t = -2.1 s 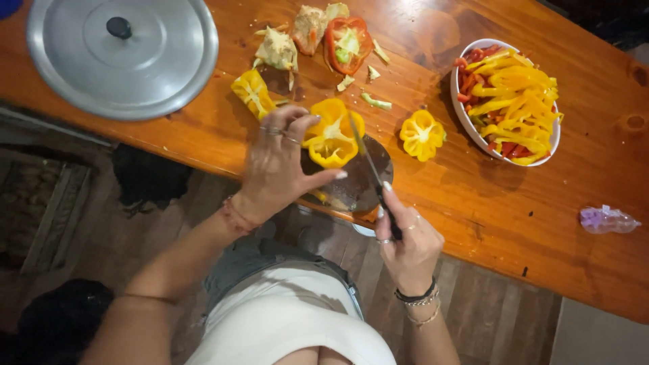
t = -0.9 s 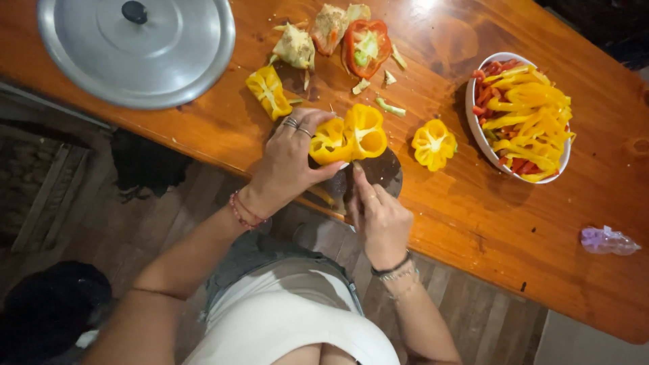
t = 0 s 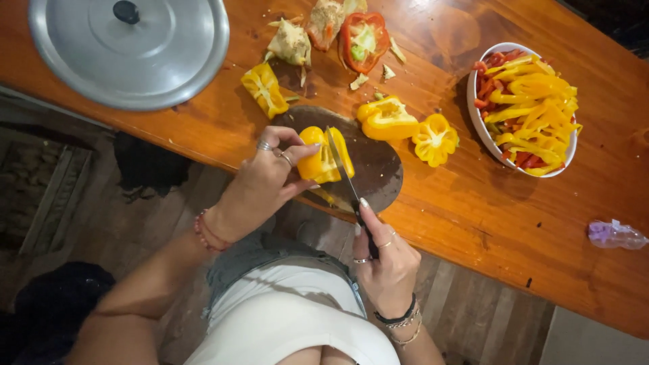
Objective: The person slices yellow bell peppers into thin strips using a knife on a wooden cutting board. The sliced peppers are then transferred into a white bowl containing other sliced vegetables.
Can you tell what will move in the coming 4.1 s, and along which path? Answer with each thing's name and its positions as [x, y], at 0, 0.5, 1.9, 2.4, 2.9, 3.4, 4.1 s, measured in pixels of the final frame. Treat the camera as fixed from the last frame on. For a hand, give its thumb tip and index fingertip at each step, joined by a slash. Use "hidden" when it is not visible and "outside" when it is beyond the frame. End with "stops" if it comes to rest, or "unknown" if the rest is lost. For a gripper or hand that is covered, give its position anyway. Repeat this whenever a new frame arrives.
black-handled knife: [350, 190] [325, 163] [364, 183] [369, 202] [361, 165] stops
yellow bell pepper section: [322, 155] [311, 163] [291, 137] stops
bunch of yellow pepper strips: hidden [336, 148] [348, 152] [346, 153] [345, 151] [348, 160] [347, 161]
left hand: [311, 183]/[315, 148] [311, 187]/[316, 167] [338, 159]/[338, 165] [328, 158]/[332, 164] [336, 160]/[330, 165] [335, 164]/[331, 167] [335, 170]/[331, 168]
right hand: [364, 229]/[363, 207] [338, 201]/[335, 179] [370, 215]/[364, 187] [382, 239]/[377, 216] [370, 208]/[364, 180] stops

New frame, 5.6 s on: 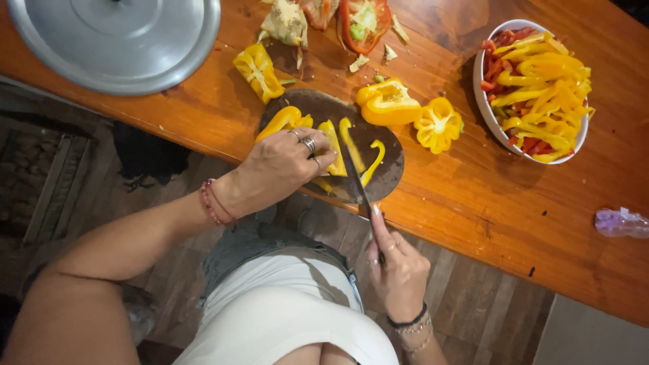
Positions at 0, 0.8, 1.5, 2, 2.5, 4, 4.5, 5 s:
black-handled knife: [361, 193] [347, 185] [343, 169] [332, 138] [355, 185] [334, 176] [337, 187] [352, 208]
left hand: [325, 157]/[332, 153] [327, 158]/[317, 161] [323, 157]/[316, 161] [328, 164]/[322, 160] [325, 171]/[323, 161] [321, 161]/[315, 164] [322, 163]/[315, 168] [324, 153]/[312, 156]
right hand: [377, 235]/[374, 211] [358, 224]/[349, 194] [353, 216]/[348, 187] [345, 191]/[339, 160] [365, 224]/[362, 199] [351, 221]/[342, 192] [352, 228]/[345, 201] [372, 251]/[367, 226]

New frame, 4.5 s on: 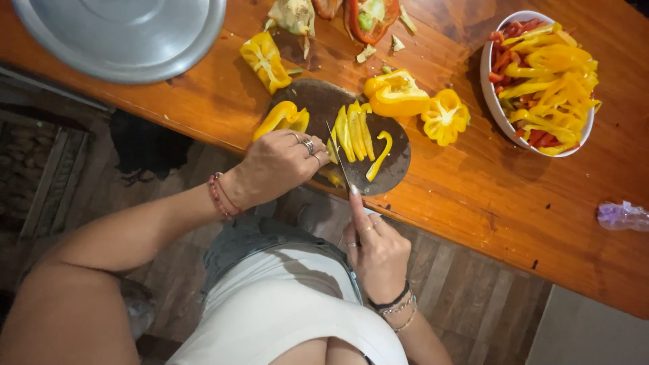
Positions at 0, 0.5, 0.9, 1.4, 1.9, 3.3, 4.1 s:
black-handled knife: [345, 177] [360, 199] [412, 206] [434, 210] [443, 203] [454, 194] [384, 172]
yellow bell pepper section: [281, 120] [281, 120] [281, 120] [281, 120] [281, 120] [281, 120] [309, 100]
bunch of yellow pepper strips: [352, 132] [352, 132] [357, 145] [384, 148] [367, 153] hidden hidden
left hand: [330, 153]/[323, 158] [333, 143]/[320, 146] [362, 149]/[394, 156] [396, 139]/[390, 141] [351, 152]/[353, 155] [446, 69]/[451, 25] [339, 151]/[332, 131]
right hand: [359, 219]/[354, 191] [380, 242]/[375, 217] [414, 245]/[424, 223] [429, 243]/[442, 225] [441, 238]/[452, 219] [448, 232]/[480, 211] [386, 210]/[397, 184]

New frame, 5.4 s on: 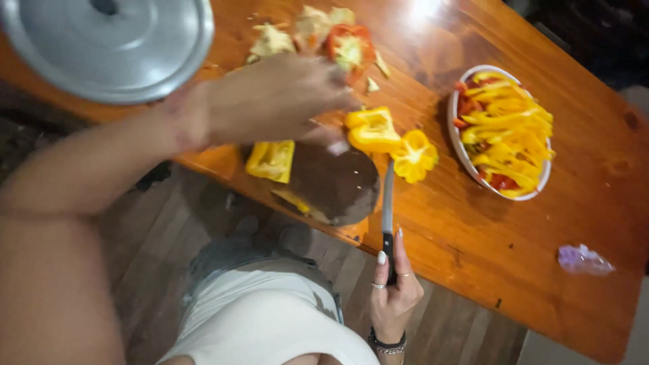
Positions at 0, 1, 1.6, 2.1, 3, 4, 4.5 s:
black-handled knife: [387, 221] [315, 196] [327, 193] [330, 187] [331, 195] [324, 194] [319, 185]
yellow bell pepper section: [271, 159] [289, 142] [296, 149] [298, 149] [300, 148] [299, 149] [292, 146]
left hand: [341, 146]/[360, 111] [284, 160]/[278, 147] [283, 171]/[286, 151] [286, 162]/[286, 151] [287, 158]/[288, 155] [282, 160]/[286, 156] [261, 135]/[254, 122]
right hand: [385, 260]/[401, 237] [322, 235]/[325, 207] [348, 234]/[346, 215] [348, 222]/[345, 201] [350, 217]/[346, 200] [338, 221]/[337, 202] [334, 220]/[334, 199]

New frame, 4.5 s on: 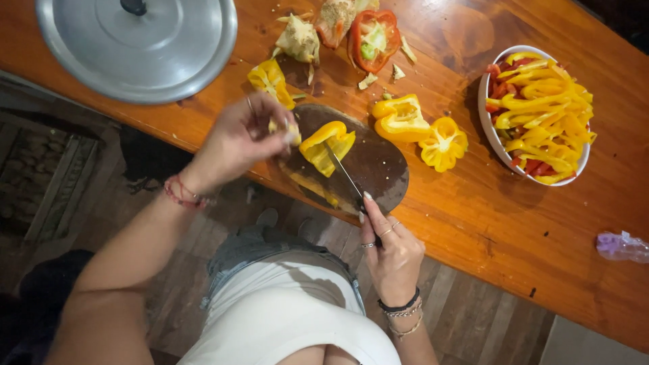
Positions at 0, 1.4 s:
black-handled knife: [352, 185] [367, 177]
yellow bell pepper section: [327, 147] [344, 156]
small piece of pepper pith: [288, 132] [301, 83]
left hand: [296, 138]/[288, 125] [339, 143]/[333, 138]
right hand: [367, 219]/[368, 198] [386, 209]/[376, 185]

